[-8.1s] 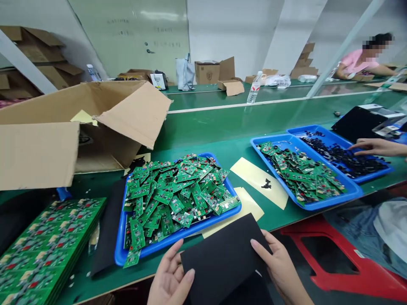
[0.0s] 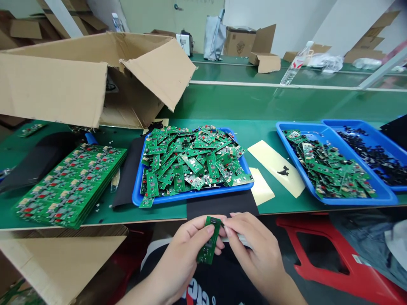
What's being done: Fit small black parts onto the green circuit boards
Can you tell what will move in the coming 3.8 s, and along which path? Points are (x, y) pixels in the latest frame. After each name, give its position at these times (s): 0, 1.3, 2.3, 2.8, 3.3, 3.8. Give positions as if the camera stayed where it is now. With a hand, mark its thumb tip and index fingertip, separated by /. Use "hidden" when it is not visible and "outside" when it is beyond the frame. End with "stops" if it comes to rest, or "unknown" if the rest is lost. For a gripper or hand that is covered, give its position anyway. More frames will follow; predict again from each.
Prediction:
small green circuit board: (209, 240) (212, 237) (219, 233) (201, 211) (197, 214) (193, 218)
thin black strip: (225, 230) (218, 222) (223, 227) (217, 229) (209, 233) (205, 227)
left hand: (220, 223)/(228, 223) (216, 221)/(226, 213) (221, 233)/(224, 259) (197, 217)/(208, 194) (190, 221)/(206, 219) (182, 215)/(196, 212)
right hand: (231, 230)/(220, 230) (229, 231)/(219, 224) (229, 231)/(216, 233) (306, 267)/(305, 272) (263, 250)/(247, 229) (211, 235)/(202, 222)

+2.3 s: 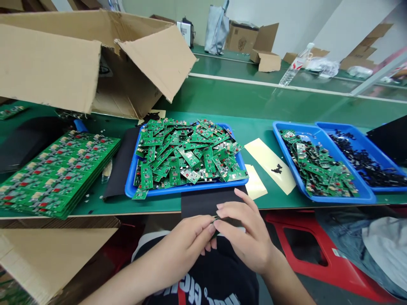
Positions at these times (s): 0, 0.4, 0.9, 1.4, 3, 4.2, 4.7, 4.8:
small green circuit board: (213, 225) (196, 204) (193, 206) (188, 209) (200, 202) (213, 209) (202, 206) (202, 206)
thin black strip: (218, 219) (212, 221) (204, 224) (201, 218) (213, 199) (254, 188) (214, 217) (213, 215)
left hand: (215, 226)/(217, 251) (191, 210)/(204, 187) (186, 213)/(203, 210) (178, 207)/(193, 203) (193, 208)/(212, 202) (195, 206)/(213, 200) (190, 208)/(207, 207) (189, 206)/(211, 201)
right hand: (223, 223)/(211, 226) (295, 257)/(295, 262) (258, 239)/(244, 219) (206, 226)/(198, 213) (230, 195)/(217, 201) unknown

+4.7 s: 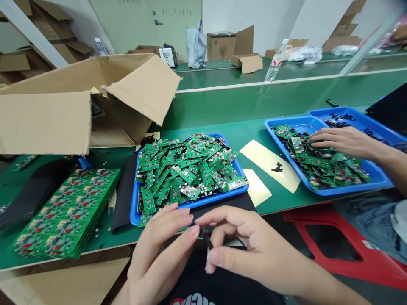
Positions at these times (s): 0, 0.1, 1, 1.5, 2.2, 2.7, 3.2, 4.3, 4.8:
small green circuit board: (198, 230) (197, 231) (194, 235) (202, 237) (202, 220) (199, 234) (203, 231) (328, 151) hidden
thin black strip: (209, 241) (208, 240) (207, 240) (207, 229) (205, 219) (226, 220) (224, 223) hidden hidden
left hand: (188, 233)/(201, 232) (187, 232)/(202, 228) (188, 232)/(196, 228) (196, 237)/(200, 222) (199, 224)/(205, 209) (191, 222)/(188, 211) (192, 218)/(193, 215) unknown
right hand: (208, 258)/(195, 225) (209, 251)/(198, 228) (217, 247)/(201, 227) (211, 241)/(203, 230) (207, 220)/(201, 230) (223, 227)/(218, 218) (219, 236)/(222, 218) (317, 146)/(328, 143) unknown

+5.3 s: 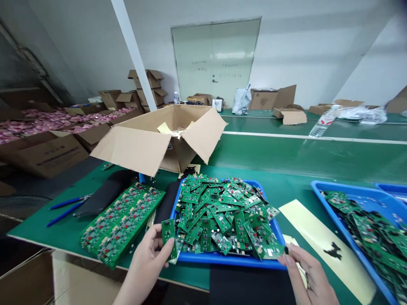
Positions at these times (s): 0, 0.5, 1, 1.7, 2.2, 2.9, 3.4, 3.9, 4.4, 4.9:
small green circuit board: (169, 239) (234, 303) outside outside (233, 303) outside outside (255, 277) (241, 271) (241, 282)
thin black strip: (287, 252) (248, 290) (246, 283) (257, 288) (246, 279) (248, 278) (277, 291) (278, 260) (266, 296) (256, 292)
left hand: (175, 235)/(170, 231) (243, 286)/(248, 271) (242, 285)/(255, 271) (239, 282)/(256, 282) (233, 275)/(245, 276) (251, 284)/outside outside (247, 287)/(268, 259) (226, 258)/(243, 252) (227, 265)/(242, 271)
right hand: (286, 258)/(284, 244) (260, 295)/(250, 294) (260, 295)/(249, 299) (254, 290)/(247, 280) (257, 288)/(245, 278) (262, 279)/(248, 282) (287, 276)/(260, 250) unknown

